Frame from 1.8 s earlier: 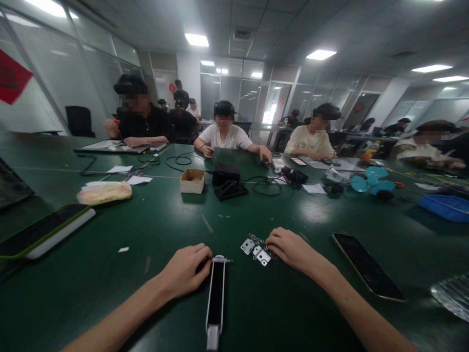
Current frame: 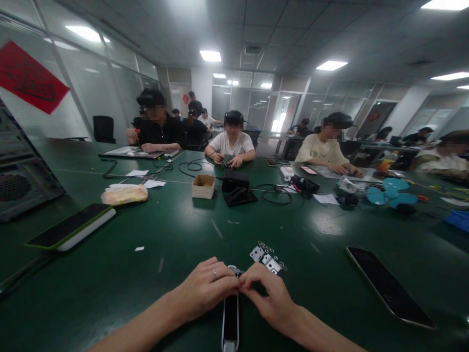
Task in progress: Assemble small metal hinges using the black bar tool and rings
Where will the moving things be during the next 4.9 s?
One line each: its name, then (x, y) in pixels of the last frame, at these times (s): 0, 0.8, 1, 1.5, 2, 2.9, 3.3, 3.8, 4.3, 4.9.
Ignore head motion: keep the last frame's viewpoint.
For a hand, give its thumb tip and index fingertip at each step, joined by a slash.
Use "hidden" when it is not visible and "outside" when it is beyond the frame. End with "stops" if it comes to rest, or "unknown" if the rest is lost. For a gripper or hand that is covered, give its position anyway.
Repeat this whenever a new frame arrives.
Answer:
left hand: (236, 289)/(239, 289) (215, 273)/(219, 271) (216, 274)/(221, 272) (225, 275)/(227, 269) (221, 272)/(224, 269) (221, 274)/(224, 272) (221, 273)/(224, 272) (223, 275)/(225, 273) (223, 275)/(222, 276) (224, 276)/(222, 278)
right hand: (244, 287)/(245, 293) (250, 274)/(245, 275) (249, 273)/(245, 275) (248, 274)/(244, 276) (287, 250)/(283, 251) (291, 266)/(286, 265) (291, 262)/(286, 261) (283, 254)/(278, 253) (252, 269)/(245, 268) (251, 273)/(245, 269)

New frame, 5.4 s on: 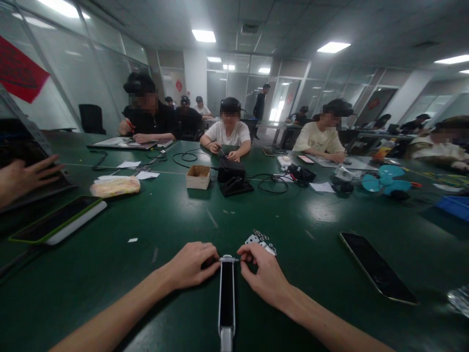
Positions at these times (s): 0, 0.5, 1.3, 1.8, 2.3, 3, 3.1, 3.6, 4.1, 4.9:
right hand: (245, 263)/(238, 256) (240, 264)/(235, 260) (238, 263)/(233, 260) (239, 263)/(233, 261) (241, 265)/(233, 261) (238, 264)/(232, 261) (240, 262)/(235, 257) (276, 237)/(269, 237) (271, 236)/(266, 237) (271, 234)/(268, 238)

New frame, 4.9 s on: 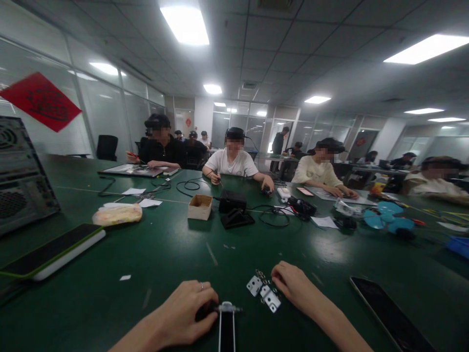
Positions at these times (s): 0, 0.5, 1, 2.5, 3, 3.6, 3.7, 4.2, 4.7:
black and silver bar tool: (227, 333) (227, 333) (227, 333) (227, 333) (227, 333) (228, 345) stops
right hand: (276, 277)/(272, 281) (284, 278)/(280, 284) (284, 278)/(280, 285) (255, 296)/(244, 295) (248, 305)/(240, 307) (246, 313)/(240, 312) stops

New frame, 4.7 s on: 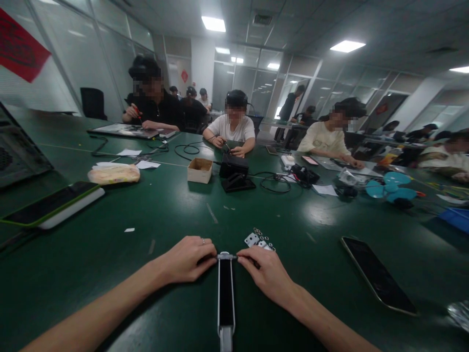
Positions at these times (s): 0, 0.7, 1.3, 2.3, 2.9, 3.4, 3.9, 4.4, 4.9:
black and silver bar tool: (226, 292) (223, 294) (222, 296) (224, 307) (213, 313) (220, 301) (233, 302) (234, 299) (218, 314)
left hand: (214, 260)/(215, 262) (212, 261)/(211, 264) (213, 262)/(212, 264) (219, 268)/(218, 271) (220, 272)/(221, 276) (220, 270)/(220, 273) (220, 264)/(221, 267) (225, 262)/(220, 273) (224, 267)/(218, 281)
right hand: (240, 259)/(235, 259) (239, 261)/(232, 258) (238, 261)/(232, 257) (244, 270)/(243, 268) (243, 285)/(239, 291) (242, 279)/(241, 278) (246, 259)/(245, 258) (247, 259)/(247, 258) (244, 279)/(245, 278)

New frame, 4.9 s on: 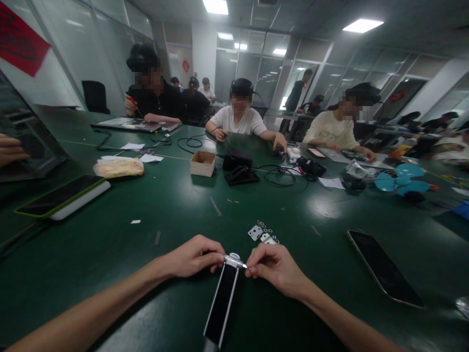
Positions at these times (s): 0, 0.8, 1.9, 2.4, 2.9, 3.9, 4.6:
black and silver bar tool: (222, 301) (221, 295) (232, 283) stops
left hand: (228, 258)/(222, 270) (226, 255)/(220, 268) (226, 248)/(227, 254) (224, 247)/(226, 249) (222, 251)/(225, 248) stops
right hand: (247, 269)/(249, 268) (249, 265)/(240, 268) (272, 226)/(266, 222) (273, 230)/(270, 232) (278, 237)/(276, 236) stops

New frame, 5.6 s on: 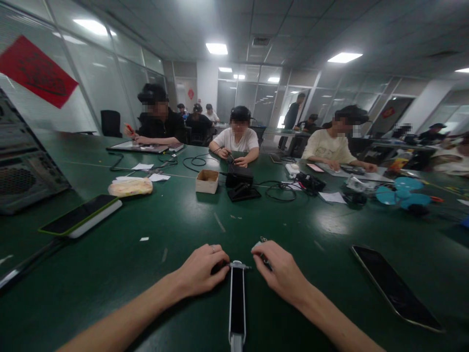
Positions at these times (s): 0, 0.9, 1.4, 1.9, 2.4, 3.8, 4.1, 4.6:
left hand: (227, 268)/(229, 267) (235, 272)/(236, 273) (223, 267)/(226, 270) (219, 265)/(219, 266) (220, 266)/(221, 266) (223, 269)/(226, 268) (224, 267)/(226, 266) (227, 269)/(229, 268)
right hand: (259, 255)/(252, 256) (245, 273)/(240, 278) (248, 270)/(242, 273) (251, 269)/(247, 270) stops

